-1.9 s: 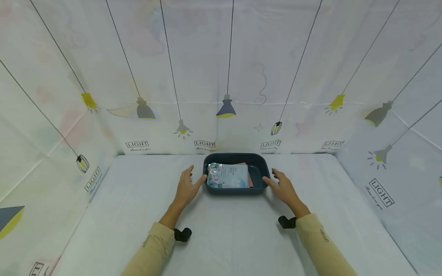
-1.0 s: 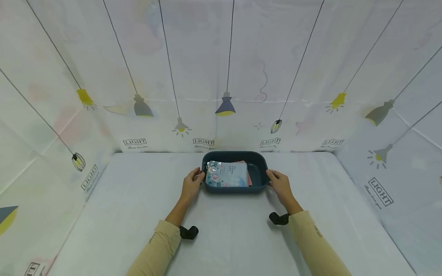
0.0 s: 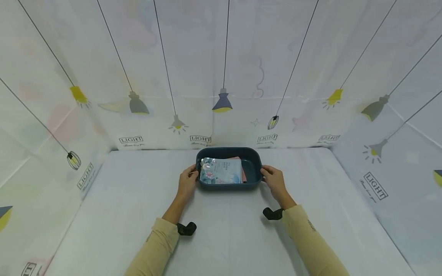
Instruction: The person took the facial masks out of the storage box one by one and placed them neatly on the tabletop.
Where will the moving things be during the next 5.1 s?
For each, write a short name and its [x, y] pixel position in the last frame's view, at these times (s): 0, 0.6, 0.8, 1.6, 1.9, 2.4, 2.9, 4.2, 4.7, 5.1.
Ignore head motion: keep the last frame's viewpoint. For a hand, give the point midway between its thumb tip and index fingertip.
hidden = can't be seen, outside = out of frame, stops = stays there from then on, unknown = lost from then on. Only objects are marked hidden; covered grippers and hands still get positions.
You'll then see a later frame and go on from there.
dark teal storage box: [229, 169] [214, 170] [210, 170] [189, 172] stops
blue floral facial mask packet: [221, 171] [207, 173] [203, 173] [183, 175] stops
left hand: [203, 167] [188, 169] [183, 169] [163, 171] stops
right hand: [265, 167] [251, 168] [247, 168] [226, 170] [223, 170] [224, 171] [224, 172] [210, 162] [204, 172] [204, 169]

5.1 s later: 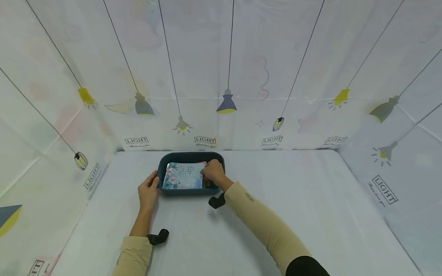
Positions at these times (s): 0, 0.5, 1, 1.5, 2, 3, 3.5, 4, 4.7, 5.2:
blue floral facial mask packet: [184, 176] [181, 173] [181, 173] [182, 172] [189, 169] [212, 156] [227, 152] [240, 153] [247, 160] [246, 168]
right hand: [208, 171] [204, 168] [202, 171] [203, 167] [209, 164] [234, 151] [249, 149] [263, 151] [269, 158] [268, 165]

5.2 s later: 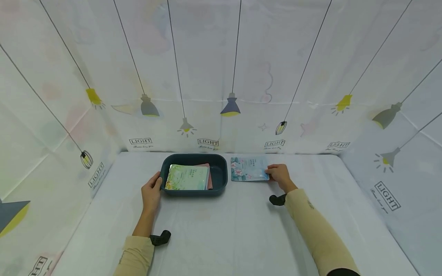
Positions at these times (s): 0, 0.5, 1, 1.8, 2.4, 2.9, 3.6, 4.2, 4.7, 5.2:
right hand: [271, 169] [272, 172] [273, 170] [261, 162] [249, 157] [234, 156] [217, 165] [211, 176] [209, 175] [204, 173]

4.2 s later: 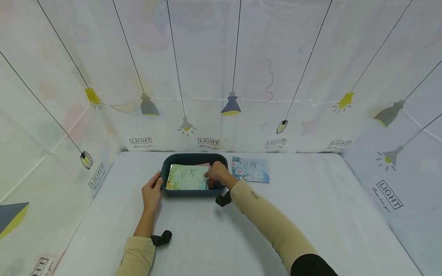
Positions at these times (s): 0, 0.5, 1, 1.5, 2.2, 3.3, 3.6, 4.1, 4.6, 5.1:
green floral facial mask packet: [188, 177] [187, 177] [185, 176] [185, 176] [189, 174] [213, 162] [224, 157] [248, 153] [267, 155] [278, 161]
right hand: [212, 175] [209, 175] [205, 172] [205, 173] [211, 170] [234, 154] [245, 150] [269, 147] [289, 149] [299, 155]

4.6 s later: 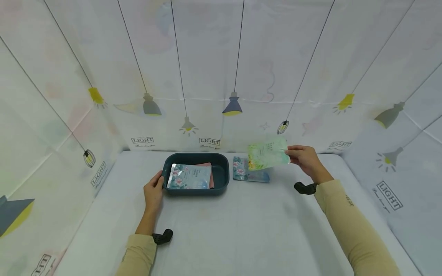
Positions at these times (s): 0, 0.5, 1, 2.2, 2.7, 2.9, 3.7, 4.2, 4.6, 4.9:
green floral facial mask packet: [268, 154] [277, 159] [281, 163] [286, 169] stops
right hand: [289, 149] [299, 156] [305, 160] [312, 174] [312, 166] [305, 165] [285, 157] [272, 154] [260, 152] [244, 154]

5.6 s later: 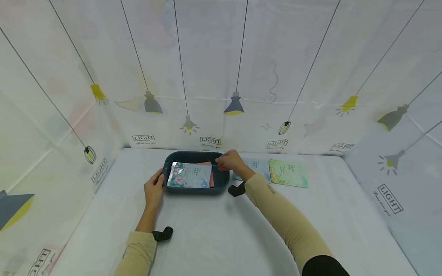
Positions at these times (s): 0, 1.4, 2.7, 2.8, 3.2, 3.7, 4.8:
blue floral facial mask packet: [189, 175] [189, 176] [186, 173] [186, 172] [192, 169] [202, 164] [227, 162]
right hand: [222, 160] [213, 174] [207, 169] [207, 169] [211, 164] [222, 159] [249, 160]

